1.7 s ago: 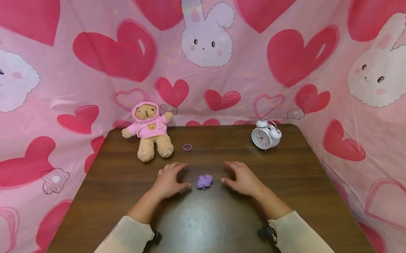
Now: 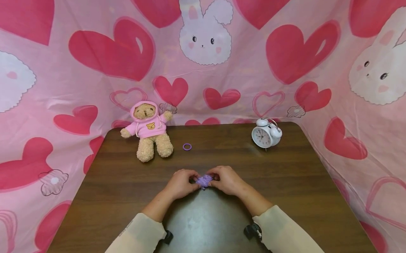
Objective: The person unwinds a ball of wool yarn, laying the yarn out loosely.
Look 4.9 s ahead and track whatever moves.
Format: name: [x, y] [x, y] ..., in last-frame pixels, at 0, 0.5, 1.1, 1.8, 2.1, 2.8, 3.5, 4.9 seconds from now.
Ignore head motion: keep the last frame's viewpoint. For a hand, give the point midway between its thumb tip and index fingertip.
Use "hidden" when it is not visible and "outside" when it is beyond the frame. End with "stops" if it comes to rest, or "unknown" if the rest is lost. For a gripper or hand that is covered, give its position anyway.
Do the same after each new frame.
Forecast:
purple yarn ball: [204, 181] [204, 177] [202, 171] [203, 170] [202, 168] [202, 172] [199, 171] [195, 178]
left hand: [200, 184] [199, 181] [197, 175] [198, 174] [197, 172] [196, 175] [193, 174] [188, 175]
right hand: [207, 181] [207, 178] [204, 179] [205, 177] [207, 176] [213, 168] [219, 163] [239, 154]

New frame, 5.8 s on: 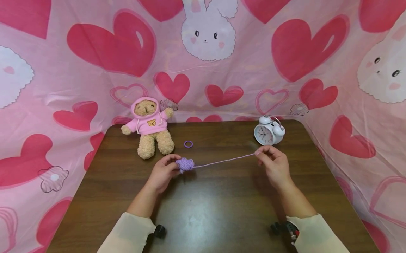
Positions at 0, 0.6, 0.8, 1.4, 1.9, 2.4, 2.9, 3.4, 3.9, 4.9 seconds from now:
purple yarn ball: [185, 164] [180, 165] [178, 167] [173, 166] [166, 165] [160, 165] [152, 165] [143, 166] [134, 168] [112, 168]
left hand: [179, 163] [173, 163] [172, 165] [165, 164] [158, 163] [151, 163] [144, 163] [134, 163] [124, 165] [99, 167]
right hand: [258, 154] [271, 153] [275, 151] [284, 151] [292, 152] [301, 150] [309, 150] [319, 152] [326, 154] [337, 156]

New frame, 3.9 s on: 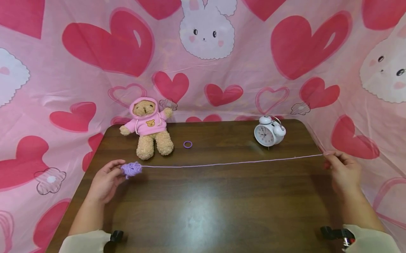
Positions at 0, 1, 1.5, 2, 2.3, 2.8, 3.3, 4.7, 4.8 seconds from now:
purple yarn ball: [132, 169] [109, 170] [118, 170] [127, 170] [130, 170] [132, 169] [136, 168] [159, 168] [161, 168]
left hand: [122, 166] [97, 169] [107, 168] [116, 168] [120, 169] [122, 167] [125, 166] [149, 166] [151, 166]
right hand: [328, 155] [339, 157] [323, 163] [310, 169] [307, 171] [306, 166] [297, 162] [235, 165] [231, 165]

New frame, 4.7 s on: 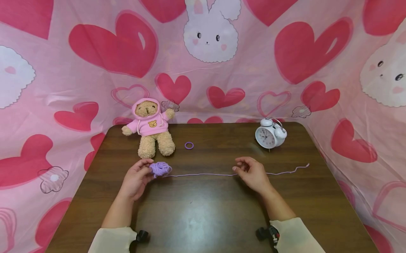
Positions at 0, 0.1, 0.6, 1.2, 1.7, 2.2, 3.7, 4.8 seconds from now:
purple yarn ball: [160, 169] [162, 169] [172, 170] [186, 173] [190, 174] [187, 173] [166, 170] [152, 168]
left hand: [151, 166] [153, 166] [164, 167] [178, 170] [183, 171] [179, 171] [158, 168] [143, 165]
right hand: [236, 166] [233, 167] [217, 170] [203, 178] [200, 180] [204, 181] [226, 175] [254, 172]

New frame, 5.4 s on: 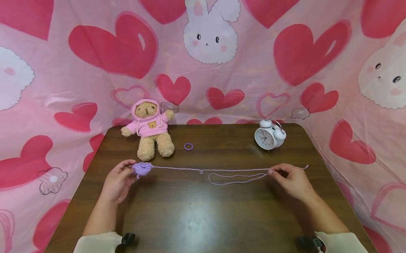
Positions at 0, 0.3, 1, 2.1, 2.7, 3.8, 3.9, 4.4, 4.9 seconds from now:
purple yarn ball: [142, 169] [136, 168] [130, 170] [122, 169] [131, 168] [141, 166] [142, 166] [147, 165] [152, 165]
left hand: [132, 167] [126, 167] [119, 169] [112, 169] [121, 168] [132, 167] [132, 167] [137, 165] [143, 167]
right hand: [271, 172] [282, 171] [308, 170] [328, 174] [315, 178] [295, 172] [291, 170] [270, 164] [246, 165]

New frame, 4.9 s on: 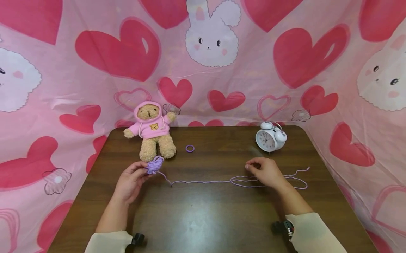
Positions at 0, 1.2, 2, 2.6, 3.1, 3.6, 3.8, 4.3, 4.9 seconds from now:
purple yarn ball: [154, 166] [172, 165] [182, 168] [183, 171] [179, 173] [169, 172] [166, 172] [162, 172] [156, 171]
left hand: [145, 168] [164, 172] [177, 169] [180, 175] [177, 172] [170, 171] [167, 171] [162, 170] [157, 169]
right hand: [247, 167] [205, 179] [188, 179] [188, 179] [189, 181] [196, 182] [201, 180] [212, 177] [226, 175]

